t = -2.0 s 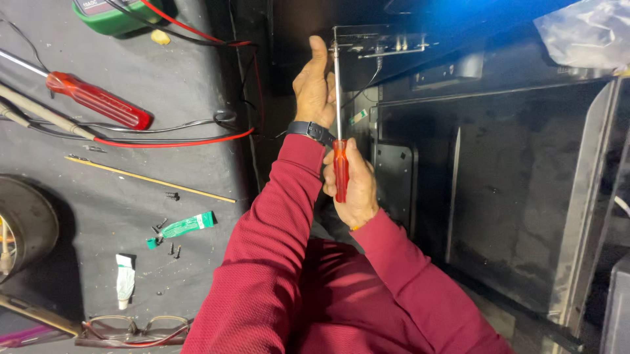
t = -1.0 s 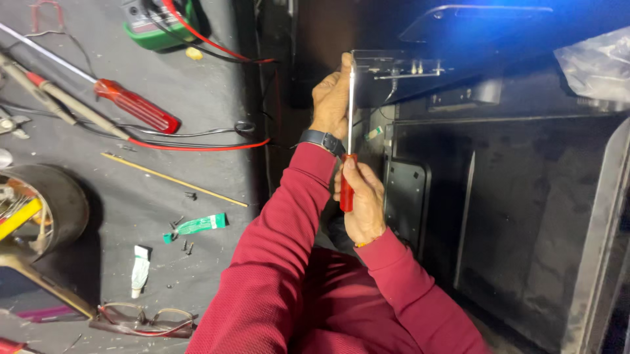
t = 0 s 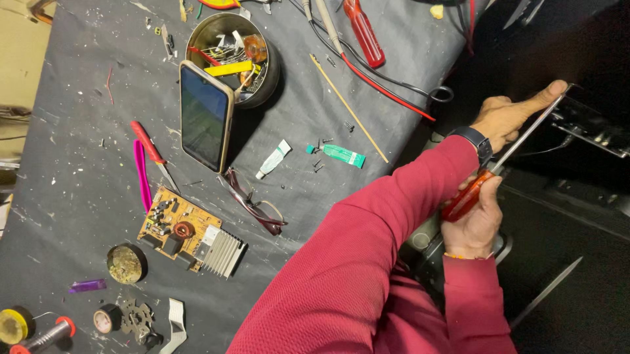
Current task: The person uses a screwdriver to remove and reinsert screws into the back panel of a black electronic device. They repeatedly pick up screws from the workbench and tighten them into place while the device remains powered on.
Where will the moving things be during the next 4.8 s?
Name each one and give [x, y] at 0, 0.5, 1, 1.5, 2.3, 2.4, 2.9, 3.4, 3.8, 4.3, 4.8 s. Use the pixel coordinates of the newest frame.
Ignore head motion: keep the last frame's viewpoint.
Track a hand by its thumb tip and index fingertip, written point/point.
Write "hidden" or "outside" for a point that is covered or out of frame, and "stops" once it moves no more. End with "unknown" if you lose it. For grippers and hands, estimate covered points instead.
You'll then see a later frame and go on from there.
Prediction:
red-handled screwdriver: [502, 159] [516, 167] [522, 167] [525, 170] [521, 176] [523, 172] [522, 172] [521, 168] [521, 165] [522, 167] [534, 173]
left hand: [556, 95]/[519, 121] [560, 94]/[538, 119] [569, 94]/[556, 122] [562, 96]/[545, 125] [551, 93]/[551, 129] [545, 94]/[546, 128] [548, 94]/[547, 128] [549, 89]/[557, 125] [544, 88]/[550, 124] stops
right hand: [501, 183]/[476, 184] [509, 192]/[485, 193] [515, 194]/[486, 192] [514, 195]/[493, 192] [513, 198]/[486, 198] [514, 196]/[488, 197] [514, 195]/[484, 194] [506, 191]/[491, 185] [508, 192]/[482, 190] [508, 188]/[482, 192] [528, 198]/[497, 199]

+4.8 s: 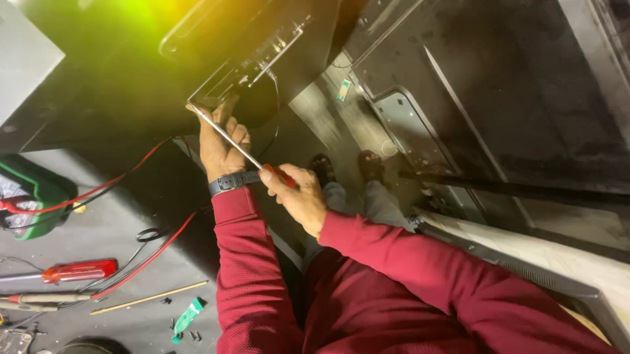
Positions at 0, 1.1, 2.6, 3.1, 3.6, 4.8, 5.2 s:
red-handled screwdriver: [246, 154] [247, 160] [245, 165] [242, 163] [228, 166] [247, 156] [245, 153]
left hand: [188, 107]/[229, 99] [195, 106]/[234, 97] [196, 112]/[232, 101] [193, 113]/[233, 103] [199, 110]/[222, 109] stops
right hand: [265, 168]/[270, 183] [267, 167]/[262, 181] [263, 166]/[263, 199] [261, 164]/[263, 196] [257, 168]/[252, 195] [264, 165]/[267, 177] [262, 169]/[267, 176]

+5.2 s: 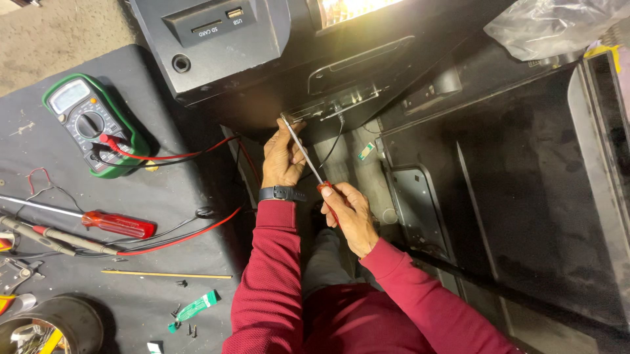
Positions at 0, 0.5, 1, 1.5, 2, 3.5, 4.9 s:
red-handled screwdriver: [314, 170] [314, 172] [311, 174] [310, 172] [306, 174] [410, 234] [450, 248]
small black screw: hidden hidden hidden hidden hidden [348, 167] [399, 199]
left hand: [279, 118]/[298, 124] [280, 119]/[298, 125] [277, 116]/[294, 125] [277, 115]/[298, 124] [273, 118]/[292, 125] [342, 169]/[341, 162] [397, 197]/[402, 193]
right hand: [325, 190]/[323, 197] [324, 190]/[321, 200] [320, 198]/[318, 196] [325, 188]/[320, 193] [324, 184]/[311, 205] [413, 251]/[407, 257] [461, 270]/[468, 255]

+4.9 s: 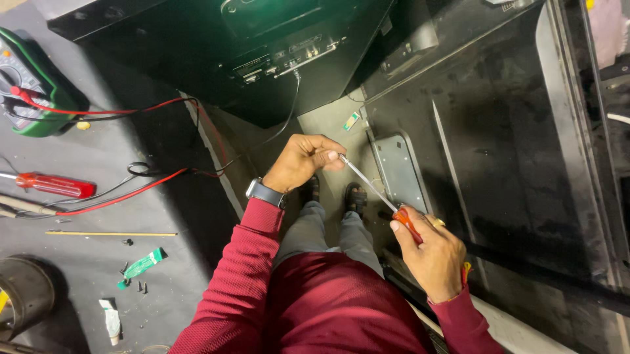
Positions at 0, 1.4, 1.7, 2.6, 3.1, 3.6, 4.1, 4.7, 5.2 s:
red-handled screwdriver: [386, 202] [287, 141] [284, 136] [273, 144] [271, 146] [266, 141] [275, 144] stops
small black screw: [340, 155] [251, 90] [248, 87] [248, 87] [243, 89] [243, 89] [255, 89] stops
left hand: [336, 152]/[343, 150] [254, 96]/[258, 93] [252, 92]/[257, 95] [247, 93]/[251, 93] [267, 144]/[269, 138] [271, 142]/[263, 141] [272, 127]/[274, 124] [277, 128]/[263, 128] [264, 119]/[266, 120]
right hand: [396, 223]/[404, 208] [294, 161]/[296, 162] [291, 156]/[294, 155] [285, 148]/[278, 167] [282, 148]/[274, 165] [274, 171]/[278, 168] [289, 156]/[282, 166] [288, 163]/[284, 167] [287, 166]/[282, 170]

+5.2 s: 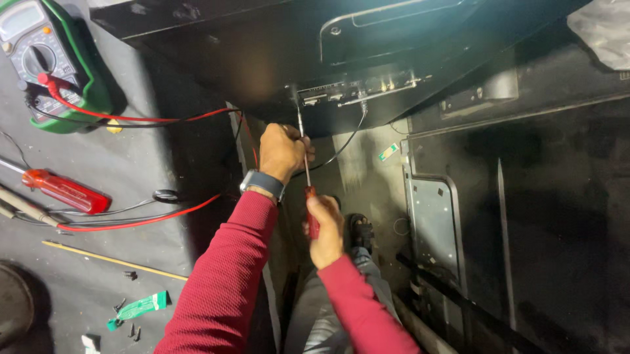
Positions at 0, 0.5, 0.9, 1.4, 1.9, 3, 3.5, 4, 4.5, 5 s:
red-handled screwdriver: [307, 172] [313, 168] [310, 165] [312, 166] [312, 164] [310, 160] [314, 164] [316, 168] [316, 160] [305, 162]
left hand: [303, 138]/[305, 140] [313, 134]/[301, 135] [307, 135]/[312, 131] [313, 132]/[306, 135] [316, 127]/[304, 131] [322, 147]/[304, 148] [313, 140]/[319, 141] [319, 135]/[313, 140] [322, 135]/[305, 135] [318, 140]/[294, 141]
right hand: [318, 198]/[310, 200] [323, 196]/[320, 196] [320, 195]/[314, 203] [319, 196]/[314, 197] [320, 194]/[315, 192] [324, 181]/[309, 199] [330, 184]/[313, 197] [331, 186]/[318, 193] [322, 187]/[313, 192] [322, 181]/[317, 197]

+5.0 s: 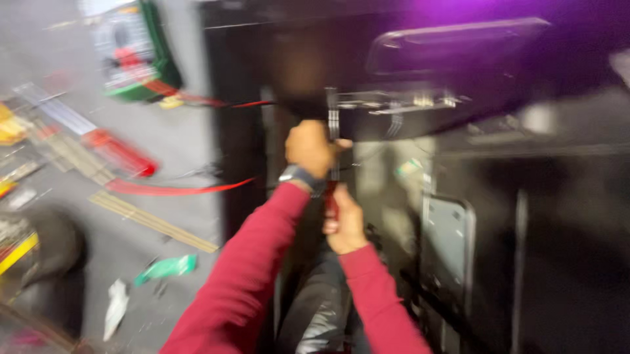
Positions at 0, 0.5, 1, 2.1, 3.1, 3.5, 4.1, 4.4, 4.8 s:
red-handled screwdriver: [334, 165] [359, 246] [386, 230] [392, 230] [415, 243] [409, 245] [419, 278] [425, 308] [415, 304]
green glue tube: [171, 266] [171, 266] [171, 266] [141, 346] [155, 349] stops
small black screw: [164, 231] [164, 231] [164, 231] [164, 231] hidden hidden hidden [327, 241] hidden
left hand: [351, 146]/[328, 142] [368, 211]/[355, 199] [109, 291]/[108, 270] outside/[168, 346] [173, 245]/[176, 238] [157, 254]/[152, 243] [312, 237]/[323, 241] [322, 226]/[330, 241] [339, 239]/[347, 233]
right hand: [345, 186]/[337, 200] [358, 227]/[349, 231] [386, 261]/[391, 264] [389, 261]/[396, 263] [409, 274]/[413, 273] [402, 273]/[412, 283] [413, 312]/[418, 304] outside/[440, 333] [421, 350]/[428, 330]

